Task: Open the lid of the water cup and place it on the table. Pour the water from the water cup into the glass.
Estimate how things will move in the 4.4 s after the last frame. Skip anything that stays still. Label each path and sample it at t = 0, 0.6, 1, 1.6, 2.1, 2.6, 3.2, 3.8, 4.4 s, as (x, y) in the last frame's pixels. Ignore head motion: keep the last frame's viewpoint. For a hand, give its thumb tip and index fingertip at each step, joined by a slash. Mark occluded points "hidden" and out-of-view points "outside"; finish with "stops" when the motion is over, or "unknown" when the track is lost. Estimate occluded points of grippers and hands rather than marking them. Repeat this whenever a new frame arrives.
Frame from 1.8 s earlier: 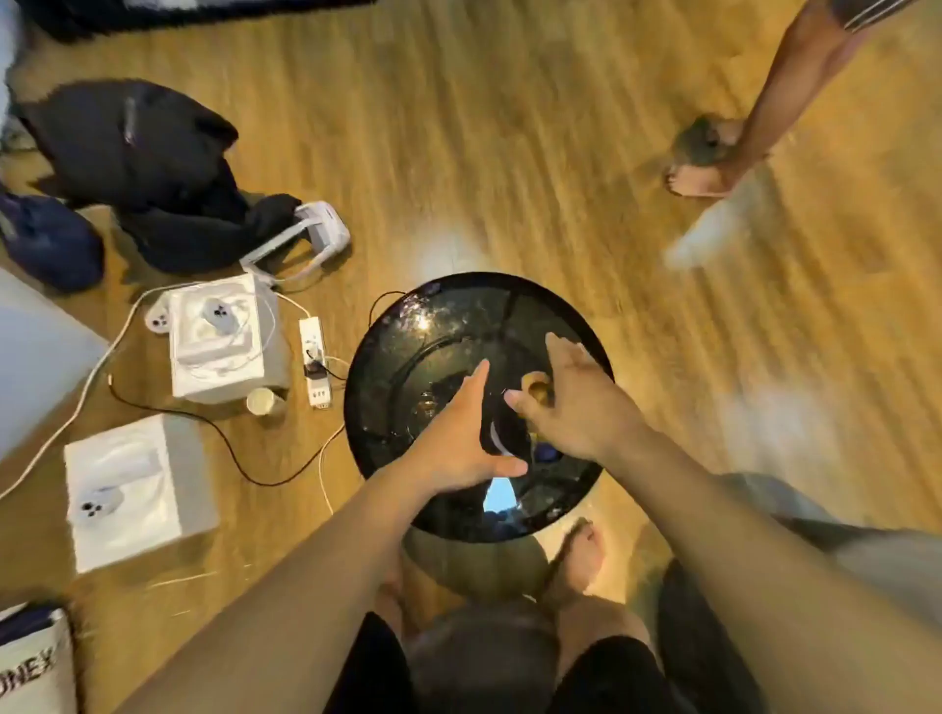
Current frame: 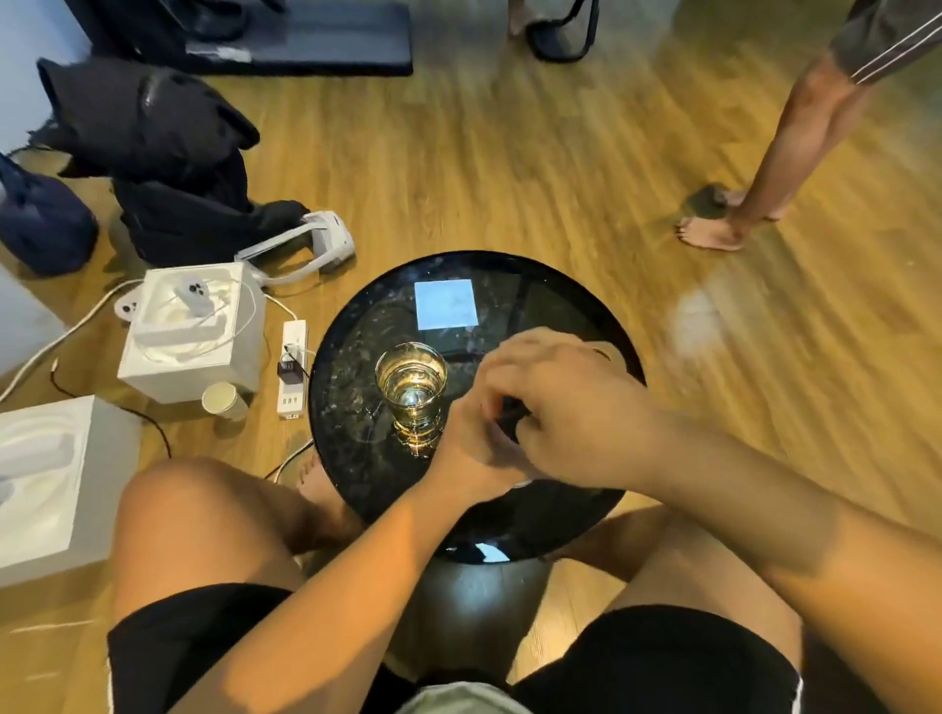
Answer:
translucent plastic shaker cup: hidden hidden (527, 456) (541, 414) (544, 410) (544, 410) (541, 412) (541, 412) (532, 426)
black shaker lid with gold cap: (518, 412) (530, 402) (537, 395) (623, 322) (591, 341) (576, 345) (576, 345) hidden hidden

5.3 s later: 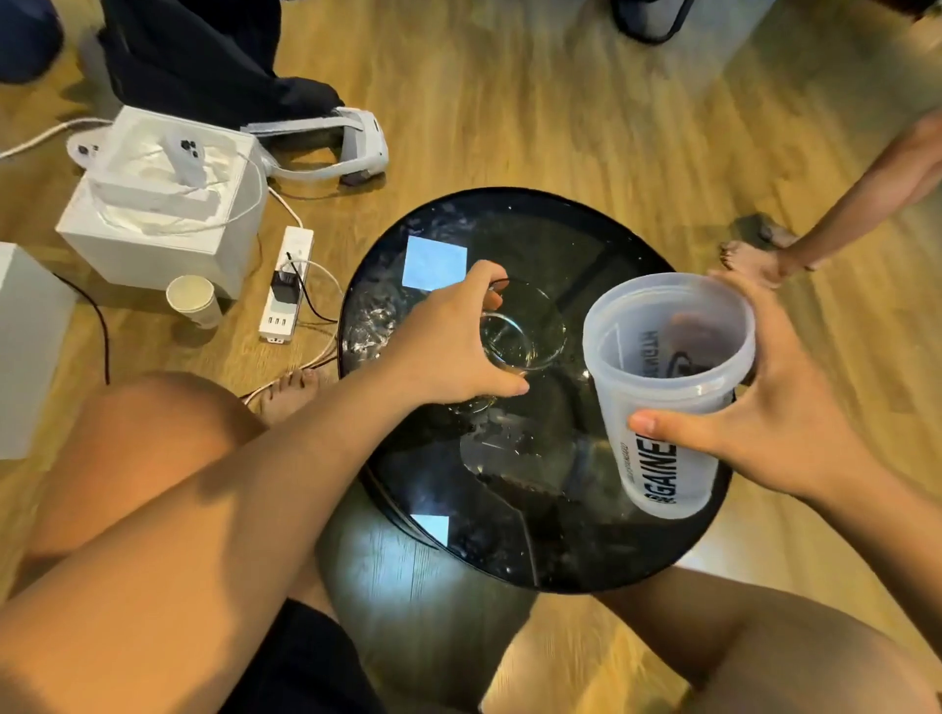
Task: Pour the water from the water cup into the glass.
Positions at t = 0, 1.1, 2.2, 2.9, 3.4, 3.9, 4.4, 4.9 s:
translucent plastic shaker cup: (668, 395) (683, 408) (706, 405) (712, 404) (711, 400) stops
left hand: (532, 388)/(509, 278) (558, 383)/(537, 276) (558, 388)/(538, 287) stops
right hand: (645, 428)/(698, 273) (628, 425)/(659, 289) (639, 421)/(659, 279) (640, 420)/(656, 282) (636, 415)/(652, 278) stops

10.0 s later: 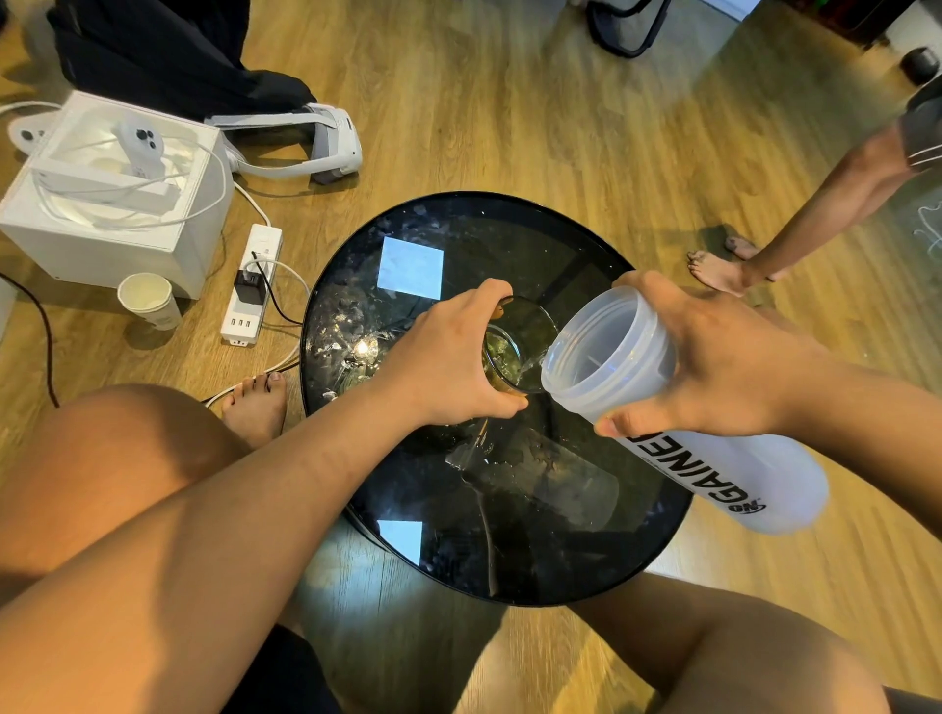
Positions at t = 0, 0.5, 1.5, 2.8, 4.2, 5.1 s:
translucent plastic shaker cup: (683, 411) (682, 413) (674, 396) (675, 395) (683, 388) (685, 386)
left hand: (528, 407)/(514, 303) (526, 409)/(512, 303) (513, 397)/(495, 295) (500, 394)/(488, 285) (506, 392)/(493, 277) (507, 392)/(492, 278)
right hand: (601, 434)/(614, 293) (599, 431)/(611, 296) (584, 417)/(593, 284) (586, 409)/(603, 279) stops

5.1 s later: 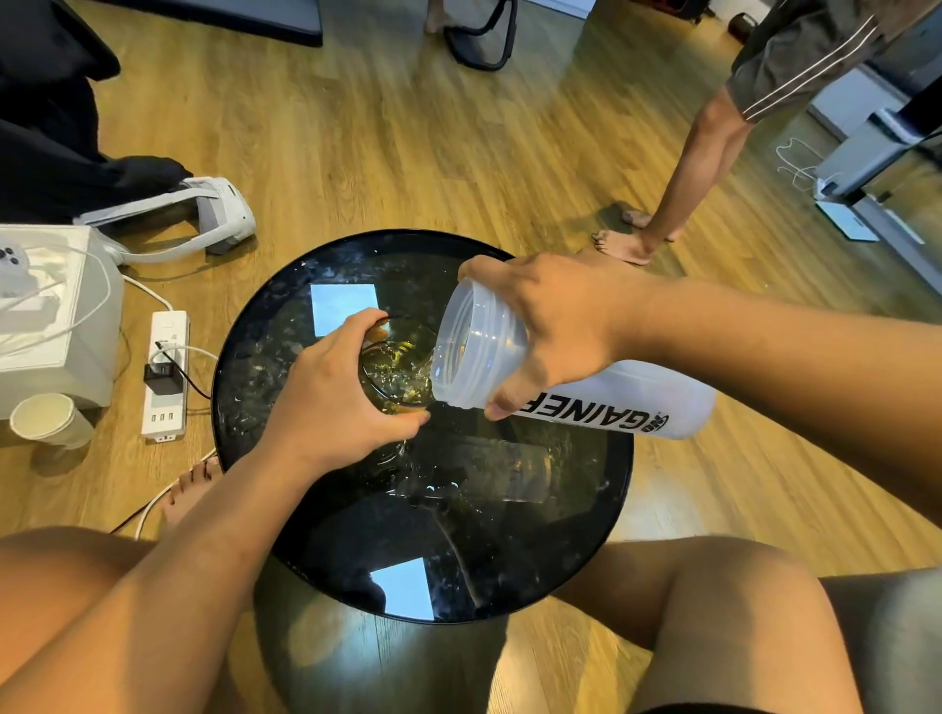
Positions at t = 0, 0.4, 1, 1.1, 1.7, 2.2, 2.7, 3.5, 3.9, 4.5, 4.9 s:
translucent plastic shaker cup: (568, 374) (568, 374) (566, 371) (566, 372) (565, 371) (573, 370) (567, 368) (565, 360) (566, 356) (559, 350) (559, 347)
right hand: (487, 418)/(479, 299) (487, 417)/(477, 296) (484, 416)/(474, 291) (485, 416)/(473, 291) (484, 418)/(471, 294) (488, 415)/(465, 274) (485, 413)/(462, 277) (488, 410)/(456, 275) (490, 410)/(454, 269) (484, 408)/(442, 264) (485, 407)/(438, 262)

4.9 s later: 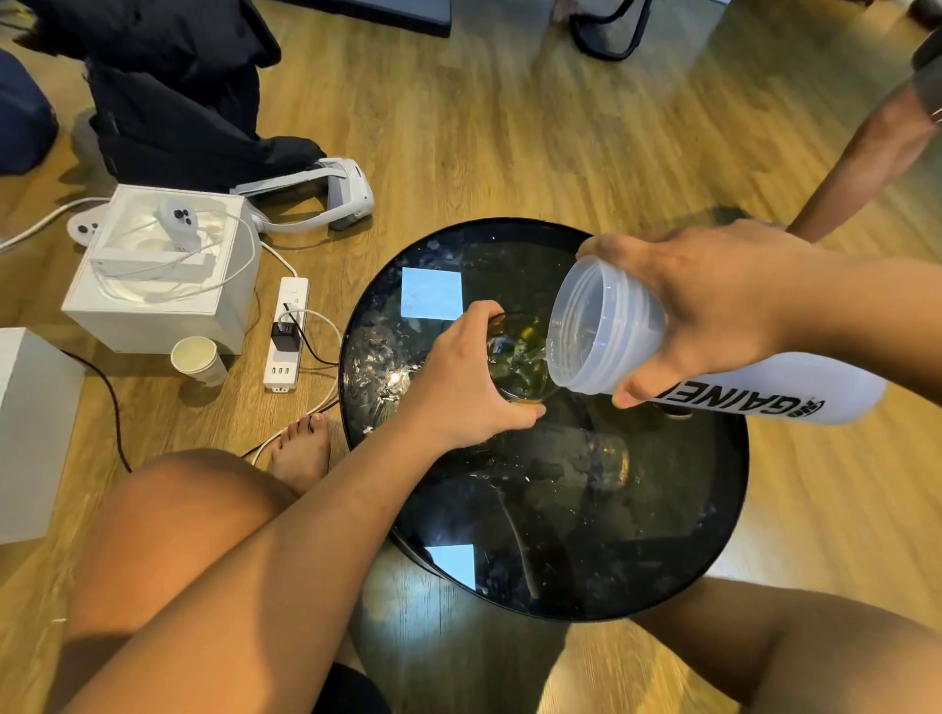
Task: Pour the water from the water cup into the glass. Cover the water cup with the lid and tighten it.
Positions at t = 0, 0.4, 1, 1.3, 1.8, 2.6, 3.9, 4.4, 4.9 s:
translucent plastic shaker cup: (711, 355) (710, 349) (708, 342) (708, 337) (712, 330) (716, 327) (673, 365) (683, 377) (703, 395)
left hand: (546, 413)/(505, 315) (545, 412)/(503, 314) (545, 412)/(503, 314) (545, 411)/(503, 314) (546, 411)/(503, 313) (545, 411)/(503, 314) (544, 413)/(501, 307) (540, 427)/(490, 295) (792, 441)/(679, 244)
right hand: (621, 407)/(580, 252) (616, 401)/(578, 250) (612, 396)/(578, 243) (611, 390)/(579, 242) (619, 387)/(577, 237) (621, 386)/(574, 237) (670, 400)/(742, 283) (671, 422)/(741, 294) (695, 448)/(746, 299)

